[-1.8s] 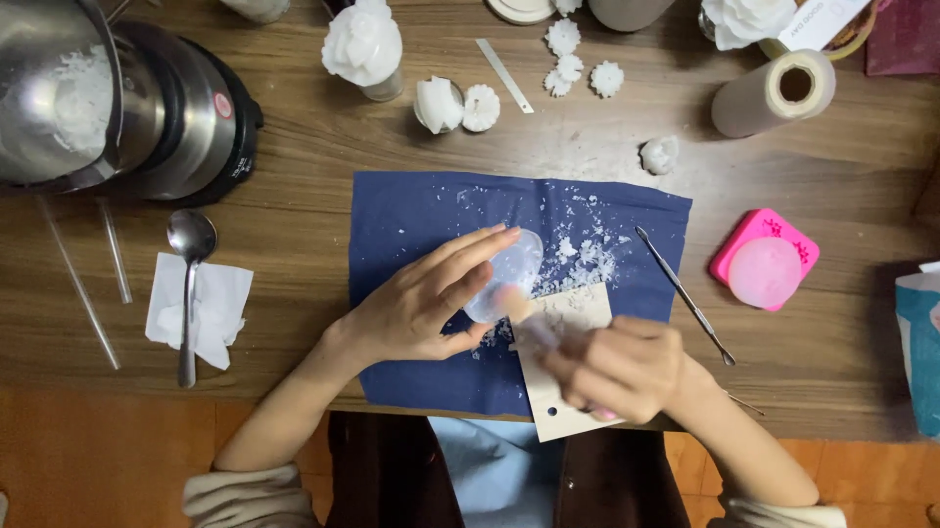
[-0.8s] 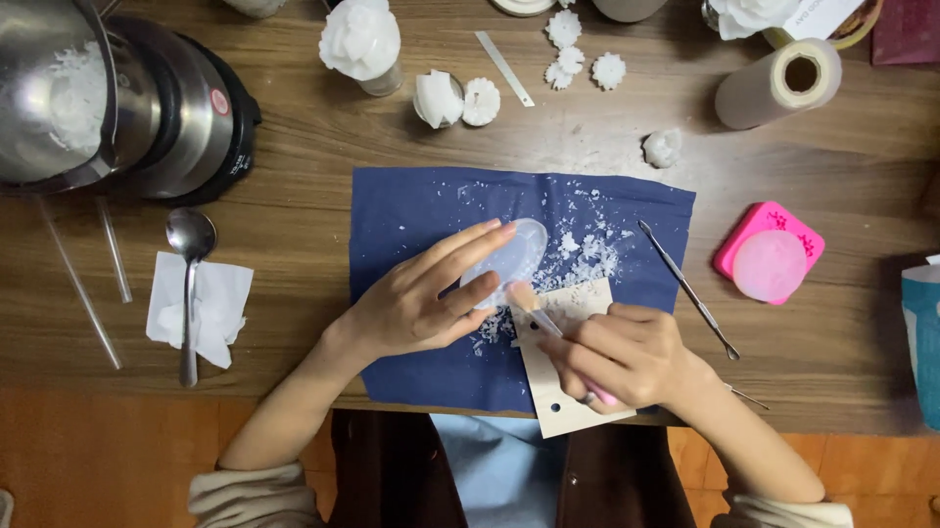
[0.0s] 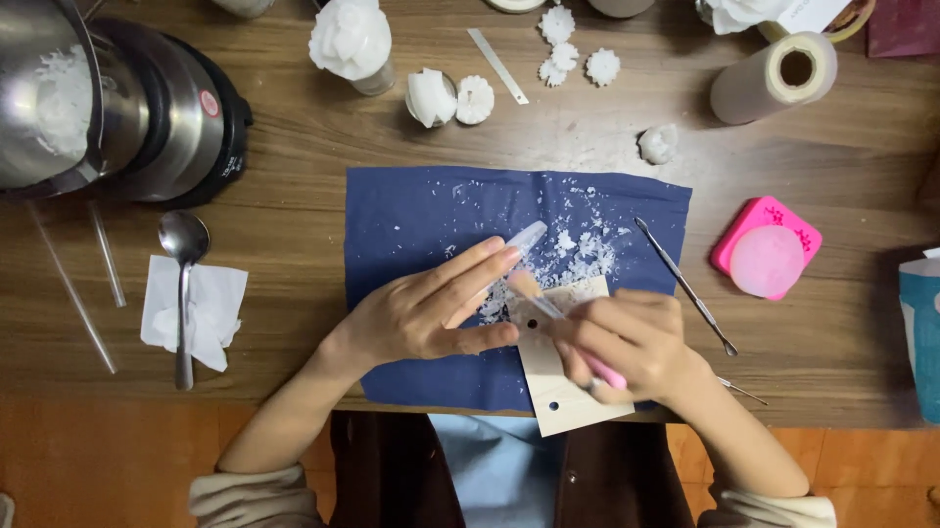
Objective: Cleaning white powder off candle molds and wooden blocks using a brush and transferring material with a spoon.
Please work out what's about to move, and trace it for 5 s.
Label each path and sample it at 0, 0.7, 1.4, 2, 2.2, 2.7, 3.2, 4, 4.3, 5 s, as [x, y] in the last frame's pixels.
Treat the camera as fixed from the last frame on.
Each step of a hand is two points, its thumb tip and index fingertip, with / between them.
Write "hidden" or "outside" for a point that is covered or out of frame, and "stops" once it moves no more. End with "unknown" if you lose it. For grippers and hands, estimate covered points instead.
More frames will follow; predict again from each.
translucent round plastic lid: [507, 254] [511, 257] [517, 262] [513, 257] [505, 252] [498, 250] [507, 247] [517, 253] [516, 265] [492, 292]
pink-handled brush: [568, 330] [564, 319] [528, 349] [535, 352] [539, 329] [575, 334] [582, 297] [550, 314] [577, 328] [574, 329]
left hand: [483, 280]/[529, 339] [492, 284]/[532, 340] [483, 298]/[528, 339] [481, 295]/[517, 335] [473, 283]/[508, 323] [476, 282]/[503, 318] [476, 284]/[509, 332] [485, 284]/[523, 343] [482, 290]/[511, 329] [489, 371]/[492, 270]
right hand: [561, 354]/[555, 343] [555, 334]/[556, 329] [529, 365]/[526, 362] [541, 380]/[524, 367] [541, 358]/[523, 327] [574, 355]/[560, 347] [573, 328]/[567, 305] [541, 354]/[543, 324] [576, 338]/[560, 334] [574, 336]/[546, 335]

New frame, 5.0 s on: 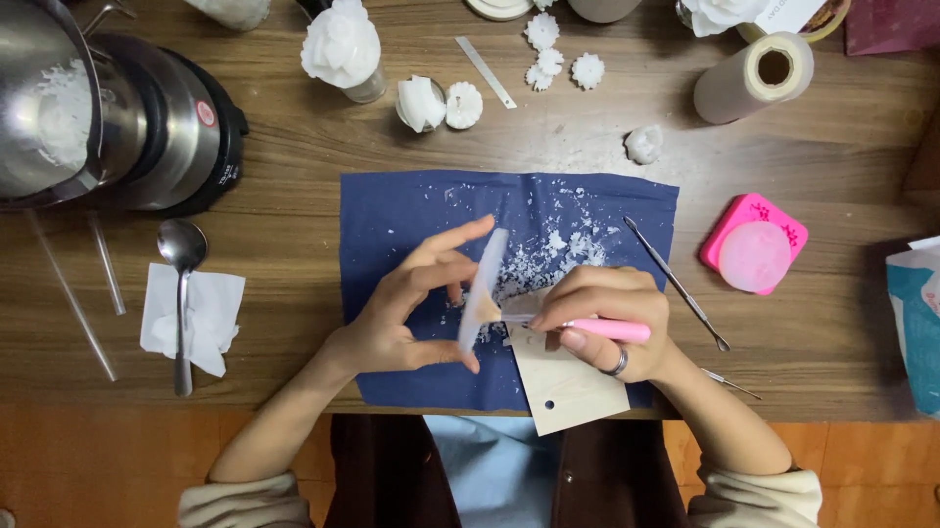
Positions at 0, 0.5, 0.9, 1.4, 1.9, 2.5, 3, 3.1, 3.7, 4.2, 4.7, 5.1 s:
translucent round plastic lid: [483, 289] [470, 288] [478, 291] [488, 300] [487, 303] [487, 300] [487, 298] [487, 299] [488, 298] [492, 304] [505, 328] [509, 328]
pink-handled brush: [562, 323] [555, 315] [560, 325] [568, 346] [568, 308] [563, 312] [563, 326] [563, 294] [558, 295] [598, 286] [606, 300] [599, 309]
left hand: [482, 368]/[482, 267] [482, 370]/[466, 228] [488, 368]/[492, 244] [495, 368]/[498, 243] [491, 376]/[499, 254] [496, 371]/[502, 250] [497, 369]/[500, 252] [499, 367]/[501, 252] [499, 365]/[498, 252] [502, 376]/[503, 260] [510, 399]/[518, 287] [514, 394]/[524, 294]
right hand: [562, 329]/[536, 329] [554, 328]/[526, 326] [557, 333]/[534, 339] [560, 352]/[539, 364] [565, 321]/[542, 317] [562, 322]/[538, 312] [567, 341]/[538, 332] [560, 307]/[537, 297] [552, 305]/[544, 300] [580, 269]/[593, 284] [537, 312]/[536, 277] [533, 340]/[538, 288]

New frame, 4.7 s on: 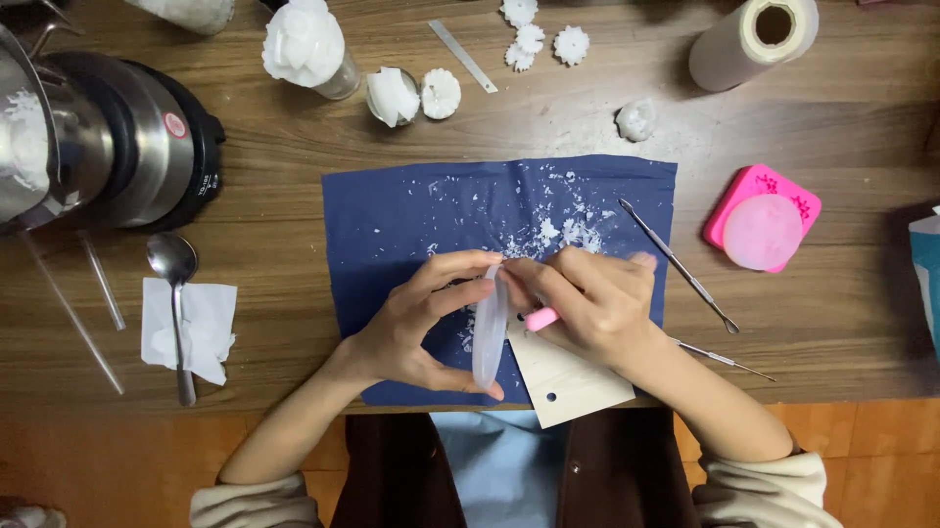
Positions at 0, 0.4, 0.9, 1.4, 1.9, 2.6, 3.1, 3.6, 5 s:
translucent round plastic lid: [489, 326] [493, 325] [491, 319] [451, 304] [463, 304] [462, 308] [467, 310] stops
pink-handled brush: [590, 292] [585, 301] [593, 311] [600, 284] [583, 367] [551, 339] [561, 343] [526, 329] [572, 370]
left hand: [500, 398]/[497, 284] [504, 392]/[504, 291] [502, 382]/[499, 280] [471, 388]/[450, 237] [475, 388]/[463, 238] [485, 391]/[461, 244] [486, 391]/[468, 251] [489, 395]/[475, 263] [490, 390]/[467, 268]
right hand: [516, 309]/[519, 271] [516, 339]/[523, 282] [523, 358]/[525, 296] [520, 312]/[538, 279] [598, 380]/[548, 370] [549, 346]/[530, 343] [541, 344]/[561, 354] [486, 320]/[519, 327] [522, 366]/[504, 375]

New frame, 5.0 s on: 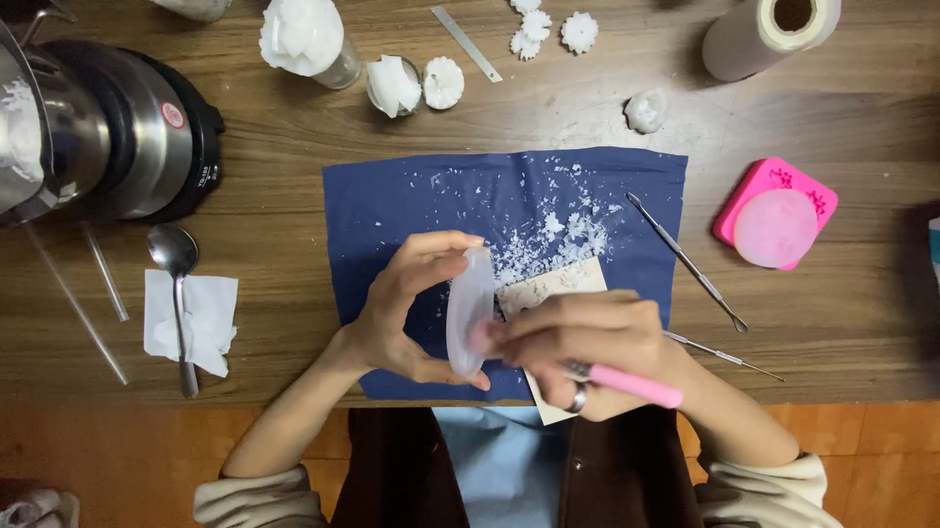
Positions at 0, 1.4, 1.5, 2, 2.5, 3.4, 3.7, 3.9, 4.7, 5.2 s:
translucent round plastic lid: [470, 311] [477, 313] [478, 313] [483, 311] [486, 307] [472, 270] [470, 273] [476, 280] [484, 290] [485, 292]
pink-handled brush: [576, 368] [545, 326] [559, 309] [553, 330] [547, 316] [561, 346] [580, 272] [555, 348] [552, 288] [553, 298]
left hand: [492, 386]/[469, 261] [493, 378]/[482, 274] [494, 380]/[484, 277] [497, 374]/[493, 275] [497, 373]/[490, 261] [489, 327]/[464, 217] [489, 324]/[465, 224] [489, 326]/[471, 225] [494, 337]/[477, 241] [498, 338]/[485, 247]
right hand: [523, 364]/[506, 373] [510, 320]/[511, 325] [519, 295]/[524, 297] [504, 314]/[516, 322] [502, 304]/[516, 306] [512, 343]/[506, 339] [539, 270]/[544, 262] [509, 344]/[502, 344] [515, 272]/[511, 270] [516, 290]/[506, 282]

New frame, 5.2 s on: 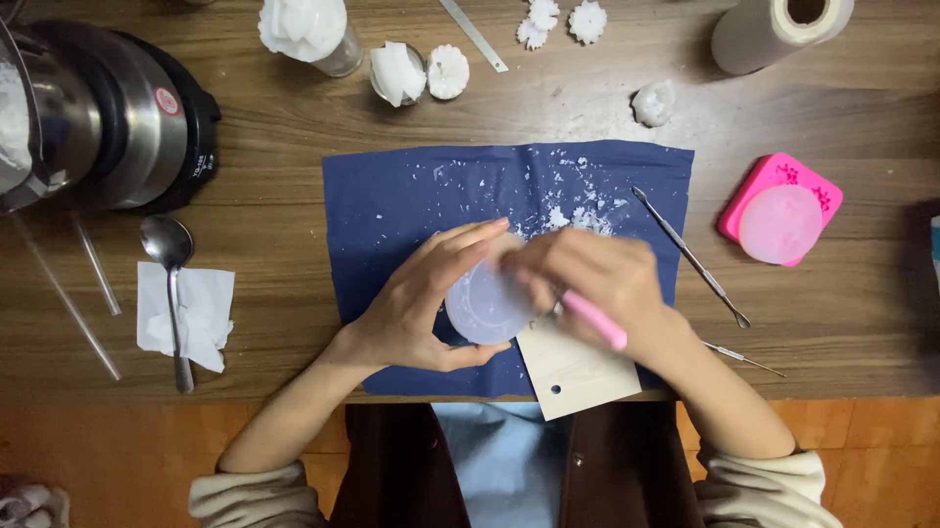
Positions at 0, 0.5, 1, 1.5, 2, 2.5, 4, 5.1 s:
translucent round plastic lid: [492, 287] [465, 265] [453, 250] [514, 243] [502, 245] [482, 257] [489, 277] [491, 282]
pink-handled brush: [562, 295] [752, 312] [725, 275] [712, 313] [606, 333] [621, 319] [579, 344] [599, 353]
metal spoon-tipped sculpting tool: [690, 257] [690, 257] [681, 246] [656, 259] [539, 306] [562, 281] [537, 311] [554, 310]
left hand: [503, 334]/[494, 242] [488, 334]/[398, 197] [368, 234]/[428, 135] [473, 226]/[506, 178] [431, 215]/[508, 165] [428, 239]/[487, 171] [440, 255]/[508, 198] [451, 299]/[486, 199]
right hand: [526, 286]/[513, 277] [719, 273]/[680, 283] [668, 246]/[702, 248] [663, 271]/[666, 253] [548, 308]/[538, 298] [572, 286]/[565, 278] [542, 382]/[529, 304] [561, 311]/[549, 302]

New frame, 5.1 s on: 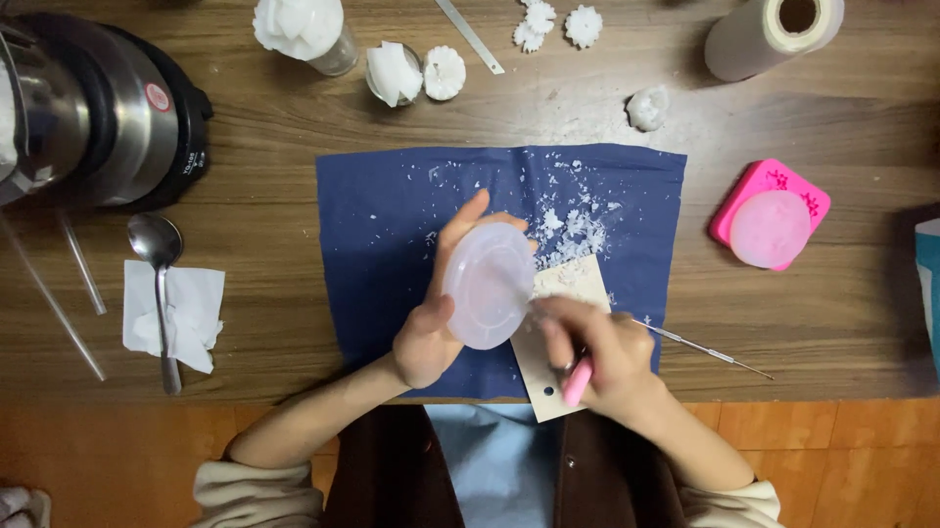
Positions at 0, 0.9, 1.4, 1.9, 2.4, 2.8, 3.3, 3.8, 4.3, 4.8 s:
translucent round plastic lid: [488, 285] [457, 281] [465, 294] [482, 305] [487, 306] [486, 307] [302, 313] [291, 298] stops
pink-handled brush: [593, 356] [605, 368] [596, 383] [578, 396] [556, 379] [573, 376] [636, 370] [624, 383] [668, 388] [739, 362]
metal spoon-tipped sculpting tool: [549, 314] [559, 321] [548, 341] [525, 354] [520, 342] [527, 340] [587, 326] [571, 346] [601, 348] [680, 331]
left hand: [448, 301]/[483, 202] [400, 285]/[461, 204] [394, 278]/[477, 220] [411, 294]/[500, 235] [428, 319]/[501, 242] [426, 319]/[492, 235] [341, 305]/[290, 252] [479, 338]/[476, 281] [486, 290]/[492, 292] [493, 275]/[496, 278]
right hand: [556, 314]/[545, 306] [564, 405]/[551, 319] [546, 418]/[533, 326] [523, 437]/[506, 338] [508, 414]/[494, 325] [526, 418]/[507, 320] [591, 336]/[579, 311] [560, 405]/[554, 332] [596, 424]/[590, 335] [678, 351]/[702, 348]

